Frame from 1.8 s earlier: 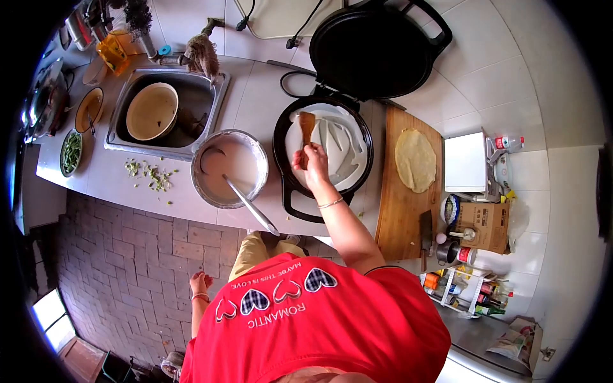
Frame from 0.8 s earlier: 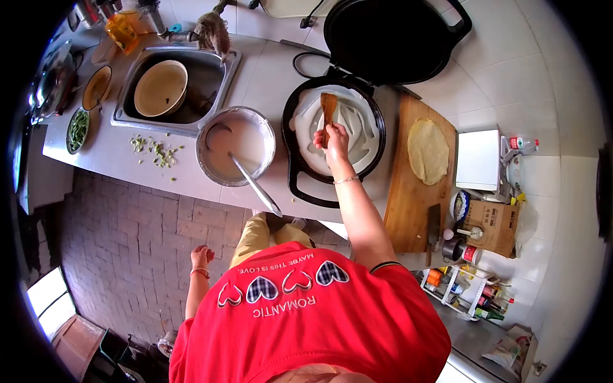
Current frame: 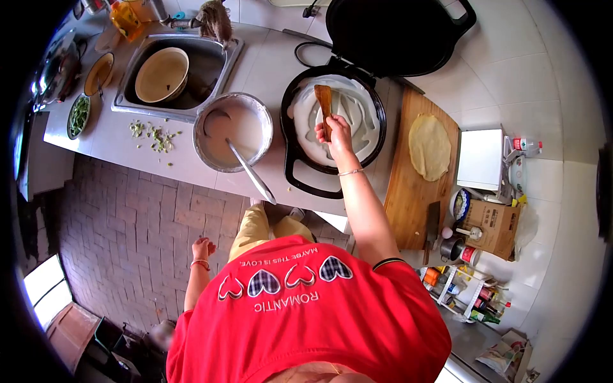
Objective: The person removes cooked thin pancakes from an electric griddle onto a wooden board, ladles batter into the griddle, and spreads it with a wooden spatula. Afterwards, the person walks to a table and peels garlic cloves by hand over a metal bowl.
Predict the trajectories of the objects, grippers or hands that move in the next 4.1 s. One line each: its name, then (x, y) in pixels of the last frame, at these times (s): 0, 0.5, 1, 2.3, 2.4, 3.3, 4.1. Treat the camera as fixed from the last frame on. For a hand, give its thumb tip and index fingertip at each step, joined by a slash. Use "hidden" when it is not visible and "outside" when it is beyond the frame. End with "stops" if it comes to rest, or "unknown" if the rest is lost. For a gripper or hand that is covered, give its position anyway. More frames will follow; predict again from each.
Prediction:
wooden spatula: (326, 109) (342, 172) (339, 156) (381, 120) (379, 109) (324, 72) (366, 112)
left hand: (206, 238)/(207, 237) (214, 241)/(215, 240) (219, 242)/(220, 241) (229, 256)/(229, 253) (229, 255)/(230, 252) (227, 252)/(227, 249) (213, 247)/(214, 245)
right hand: (328, 118)/(326, 118) (355, 181)/(351, 181) (355, 160)/(350, 159) (391, 101)/(390, 105) (386, 90)/(386, 93) (312, 58)/(314, 57) (379, 128)/(378, 127)

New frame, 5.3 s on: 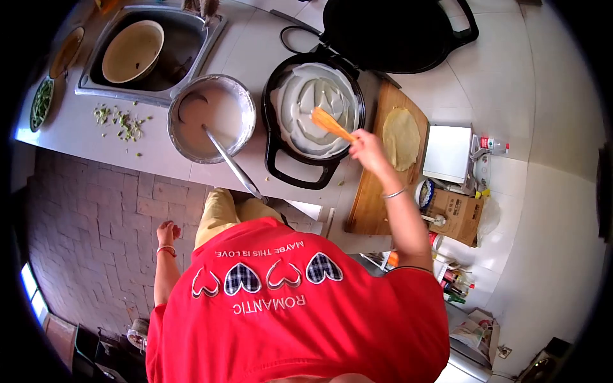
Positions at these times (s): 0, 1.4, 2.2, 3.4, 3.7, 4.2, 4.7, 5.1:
wooden spatula: (336, 128) (312, 106) (330, 59) (340, 83) (350, 84) (359, 112) (340, 102) (311, 82)
left hand: (171, 222)/(172, 220) (193, 244)/(194, 241) (190, 244)/(190, 241) (179, 230)/(180, 228) (179, 226)/(180, 224) (184, 221)/(185, 219) (174, 222)/(174, 220) (170, 228)/(171, 225)
right hand: (355, 139)/(352, 140) (311, 84)/(315, 86) (348, 46)/(345, 48) (358, 92)/(354, 88) (362, 96)/(358, 94) (364, 127)/(360, 127) (336, 104)/(329, 99) (305, 88)/(299, 87)

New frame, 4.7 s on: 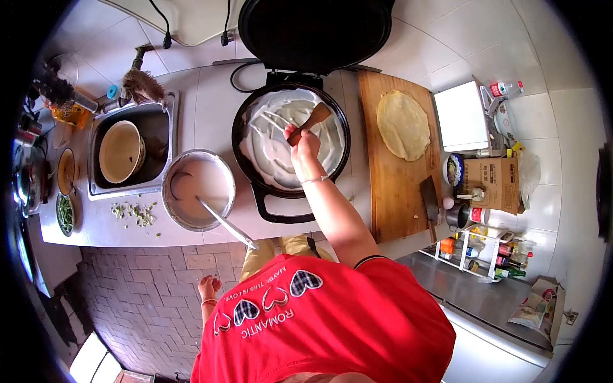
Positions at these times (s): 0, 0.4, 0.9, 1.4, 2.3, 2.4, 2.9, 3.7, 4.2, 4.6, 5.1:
wooden spatula: (308, 124) (268, 119) (278, 169) (294, 168) (233, 102) (235, 106) (252, 95) (285, 124) (244, 148) (248, 181) (275, 156)
left hand: (210, 277)/(210, 274) (209, 282)/(210, 279) (214, 276)/(214, 274) (227, 285)/(228, 283) (237, 292)/(236, 289) (234, 290)/(234, 287) (231, 290)/(230, 287) (197, 279)/(198, 276) (167, 275)/(168, 274) (172, 269)/(174, 268) (170, 260)/(172, 259)
right hand: (304, 127)/(296, 126) (266, 128)/(260, 130) (291, 178)/(287, 177) (302, 149)/(301, 151) (228, 79)/(229, 82) (232, 84)/(232, 85) (256, 76)/(255, 77) (283, 130)/(274, 135) (247, 154)/(243, 159) (253, 187)/(252, 192) (279, 164)/(275, 170)

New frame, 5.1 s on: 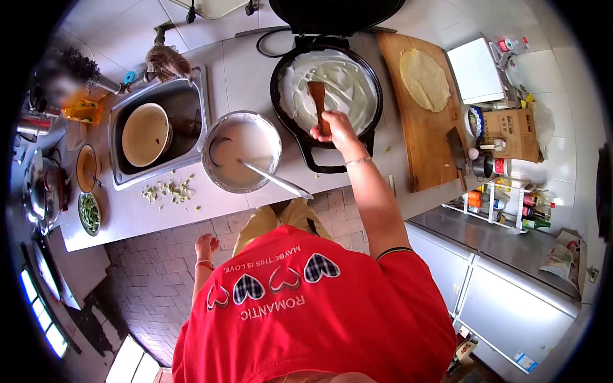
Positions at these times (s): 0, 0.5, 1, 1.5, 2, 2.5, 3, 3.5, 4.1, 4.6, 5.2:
wooden spatula: (320, 107) (337, 124) (348, 157) (365, 141) (347, 113) (378, 89) (384, 113) (357, 93) (349, 119) (361, 126) (320, 111)
left hand: (210, 236)/(211, 235) (224, 241)/(226, 241) (228, 234)/(229, 233) (233, 241)/(234, 241) (245, 245)/(245, 243) (254, 252)/(254, 250) (247, 241)/(248, 239) (236, 242)/(236, 240) (221, 238)/(222, 237) (216, 236)/(217, 236) (211, 235)/(214, 235)
right hand: (325, 114)/(320, 121) (341, 132)/(339, 139) (358, 164)/(353, 170) (382, 143)/(378, 147) (368, 110)/(366, 115) (396, 90)/(393, 94) (398, 116)/(394, 121) (368, 102)/(365, 108) (362, 130)/(357, 135) (366, 135)/(362, 141) (331, 120)/(328, 129)

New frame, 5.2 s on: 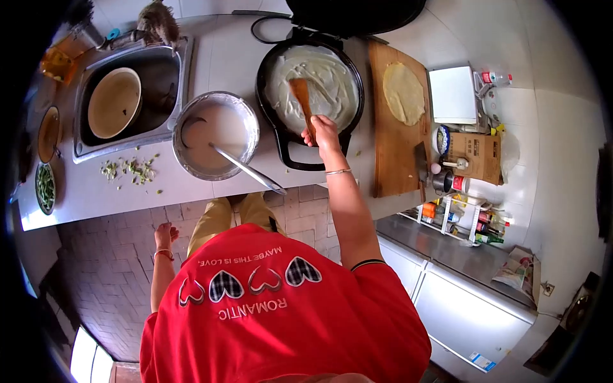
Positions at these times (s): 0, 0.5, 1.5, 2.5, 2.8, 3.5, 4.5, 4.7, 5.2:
wooden spatula: (306, 106) (321, 119) (297, 86) (351, 129) (338, 76) (316, 76) (355, 131) (349, 104) (360, 100)
left hand: (168, 223)/(170, 223) (179, 236)/(181, 237) (198, 246)/(199, 244) (189, 234)/(191, 233) (188, 228)/(189, 228) (191, 237)/(195, 237) (184, 236)/(194, 238) (187, 245)/(197, 245) (186, 237)/(196, 237)
right hand: (315, 117)/(310, 126) (334, 130)/(328, 137) (306, 93)/(303, 101) (363, 133)/(359, 140) (347, 85)/(343, 92) (332, 85)/(328, 90) (368, 133)/(366, 138) (366, 111)/(363, 118) (368, 107)/(366, 115)

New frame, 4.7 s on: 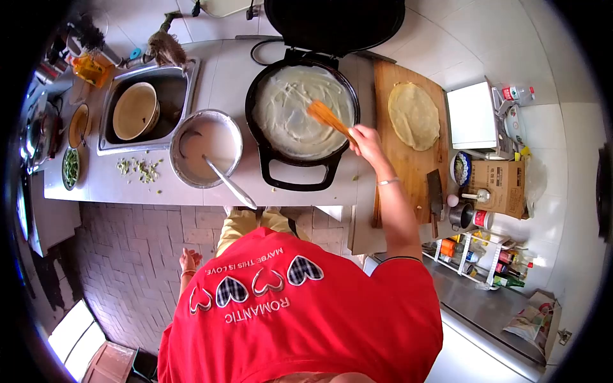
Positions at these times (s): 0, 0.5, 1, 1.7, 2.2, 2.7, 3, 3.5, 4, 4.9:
wooden spatula: (333, 122) (351, 120) (297, 97) (298, 124) (335, 132) (341, 129) (306, 97) (300, 103) (328, 143) outside
left hand: (182, 245)/(193, 249) (181, 237)/(191, 240) (180, 236)/(190, 239) (174, 235)/(184, 237) (171, 235)/(181, 240) (177, 226)/(187, 232) (177, 232)/(187, 236) (183, 245)/(192, 249) (185, 242)/(193, 245) (193, 255)/(194, 255)
right hand: (351, 129)/(349, 137) (361, 126)/(358, 135) (309, 107)/(310, 114) (310, 135)/(312, 142) (343, 148)/(340, 156) (348, 145)/(343, 154) (313, 106)/(311, 115) (310, 117)/(307, 126) (337, 160)/(331, 168) outside

